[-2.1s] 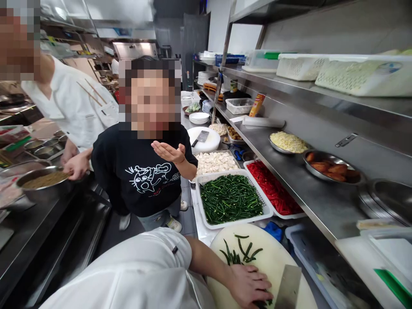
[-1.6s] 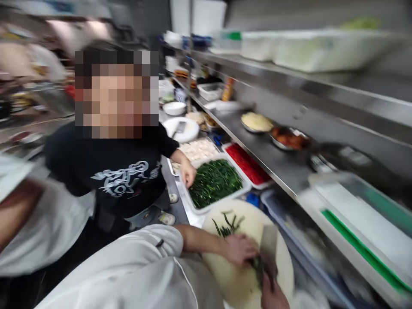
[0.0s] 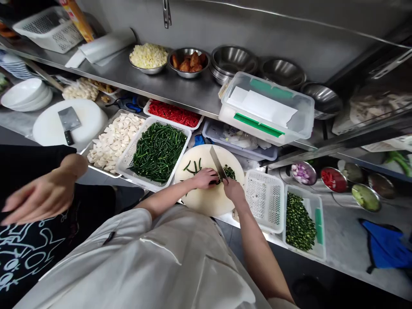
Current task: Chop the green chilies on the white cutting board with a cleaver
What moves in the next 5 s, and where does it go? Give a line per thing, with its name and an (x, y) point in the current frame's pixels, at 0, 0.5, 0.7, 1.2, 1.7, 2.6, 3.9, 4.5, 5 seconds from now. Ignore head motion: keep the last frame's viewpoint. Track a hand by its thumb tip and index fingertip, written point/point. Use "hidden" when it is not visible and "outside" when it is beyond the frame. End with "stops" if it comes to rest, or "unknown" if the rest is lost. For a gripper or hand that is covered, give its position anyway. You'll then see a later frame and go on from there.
bunch of green chilies: (212, 179) (210, 177) (209, 178) (207, 177) (204, 178) (202, 178) (209, 176) (209, 177) (205, 177)
left hand: (216, 184)/(218, 181) (213, 184)/(216, 181) (213, 184)/(216, 181) (209, 184)/(212, 182) (207, 183)/(209, 182) (206, 176)/(206, 161) (213, 179)/(214, 179) (211, 181)/(214, 180) (208, 180)/(211, 179)
right hand: (224, 180)/(225, 182) (222, 179)/(223, 181) (220, 181)/(221, 182) (217, 179)/(218, 181) (215, 179)/(216, 182) (223, 181)/(221, 185) (221, 179)/(221, 181) (218, 178)/(219, 181) (216, 178)/(216, 180)

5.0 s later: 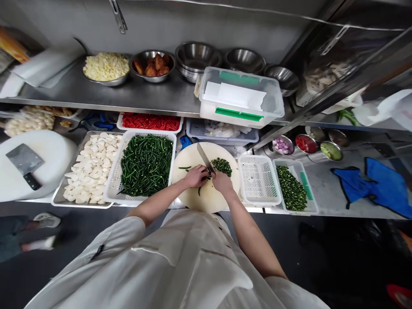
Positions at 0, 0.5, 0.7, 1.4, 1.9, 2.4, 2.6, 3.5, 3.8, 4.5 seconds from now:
steel cleaver with black handle: (205, 160) (205, 158) (205, 162) (216, 162) (215, 161) (212, 161) (211, 161) (206, 158) (205, 157) (202, 160)
left hand: (207, 178)/(209, 176) (206, 177)/(207, 176) (205, 177)/(206, 176) (207, 178)/(207, 164) (202, 172)/(205, 166) (211, 179)/(212, 170) (212, 179)/(212, 171) (208, 181)/(210, 177) (207, 181)/(210, 178) (205, 181)/(207, 179)
right hand: (213, 174)/(214, 176) (211, 174)/(212, 176) (210, 174)/(210, 176) (223, 176)/(222, 178) (224, 175)/(222, 176) (221, 175)/(220, 177) (220, 175)/(219, 177) (215, 174)/(216, 176) (213, 174)/(214, 176) (210, 177)/(211, 179)

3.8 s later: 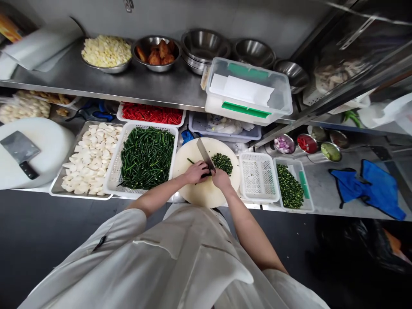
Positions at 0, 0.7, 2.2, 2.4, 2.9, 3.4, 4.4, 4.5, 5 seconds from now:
steel cleaver with black handle: (206, 156) (203, 158) (213, 165) (212, 164) (205, 158) (203, 158) (197, 162) (198, 165) (195, 165)
bunch of green chilies: (203, 172) (202, 175) (205, 174) (204, 174) (204, 174) (202, 175) (199, 178) (198, 180) (195, 181)
left hand: (207, 179)/(209, 176) (205, 179)/(207, 178) (211, 176)/(210, 175) (209, 179)/(208, 175) (208, 179)/(209, 176) (206, 180)/(207, 178) (201, 183)/(203, 182) (200, 183)/(202, 182) (198, 185)/(199, 185)
right hand: (213, 173)/(214, 175) (210, 176)/(210, 178) (222, 179)/(221, 180) (220, 179)/(220, 180) (214, 174)/(215, 175) (211, 173)/(212, 175) (206, 178)/(206, 180) (205, 179)/(206, 181) (202, 180)/(203, 183)

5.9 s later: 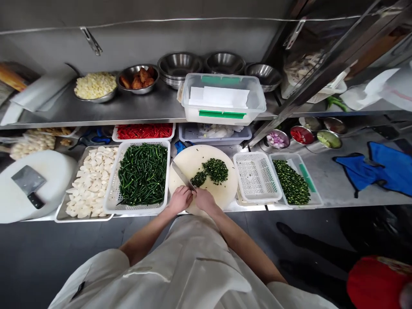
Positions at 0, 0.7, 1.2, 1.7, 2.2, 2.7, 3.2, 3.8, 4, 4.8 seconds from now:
steel cleaver with black handle: (183, 177) (236, 183) (233, 190) (219, 190) (267, 182) (258, 179) (226, 175) (219, 180) (221, 188) (220, 192)
pile of chopped green chilies: (214, 172) (212, 172) (212, 176) (206, 170) (249, 165) (252, 178) stops
left hand: (192, 196)/(192, 197) (211, 160)/(207, 150) (224, 184)/(225, 170) (217, 165)/(216, 161) (259, 160)/(259, 157) (219, 174)/(218, 167) (209, 176)/(200, 164) (199, 181)/(200, 172) (197, 180)/(198, 177) (203, 183)/(203, 166)
right hand: (193, 191)/(194, 193) (237, 190)/(235, 192) (233, 198)/(238, 207) (219, 194)/(222, 200) (270, 193)/(266, 196) (264, 193)/(267, 201) (232, 187)/(234, 193) (227, 195)/(226, 197) (229, 204)/(227, 207) (227, 207)/(233, 214)

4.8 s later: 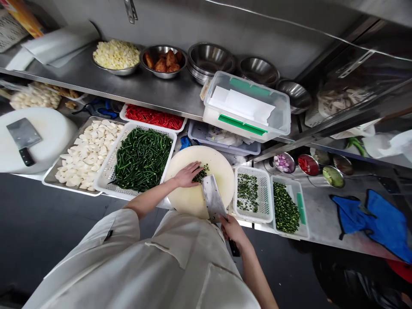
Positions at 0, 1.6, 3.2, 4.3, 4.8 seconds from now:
steel cleaver with black handle: (214, 199) (307, 241) (251, 195) hidden (230, 188)
left hand: (199, 184)/(204, 168) (284, 192)/(283, 193) (217, 178)/(217, 178) unknown
right hand: (218, 216)/(221, 224) (304, 255)/(292, 263) (254, 213)/(253, 224) unknown

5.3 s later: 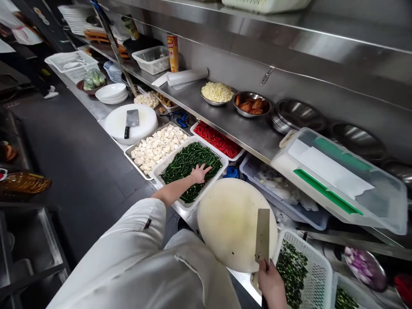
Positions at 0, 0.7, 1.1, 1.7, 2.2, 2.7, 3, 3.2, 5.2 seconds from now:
steel cleaver with black handle: (263, 238) (263, 232) (251, 230) (264, 267) (237, 242) (234, 257) (270, 256) (276, 250) (276, 240)
handful of whole green chilies: hidden (196, 168) (231, 199) (244, 219) (240, 218) (239, 218) (240, 219) (245, 220) (252, 215)
left hand: (205, 185)/(212, 168) (195, 173)/(199, 165) (222, 201)/(231, 195) (233, 213)/(239, 202) (244, 203)/(247, 203) (215, 172)/(212, 168) (237, 213)/(236, 197) (241, 222)/(242, 204) (268, 227)/(268, 209)
right hand: (262, 260)/(257, 262) (262, 254)/(259, 254) (254, 253)/(249, 259) (279, 289)/(273, 288) (258, 262)/(256, 266) (256, 275)/(254, 280) (284, 275)/(278, 272) (281, 280)/(276, 278) (262, 261)/(265, 256)

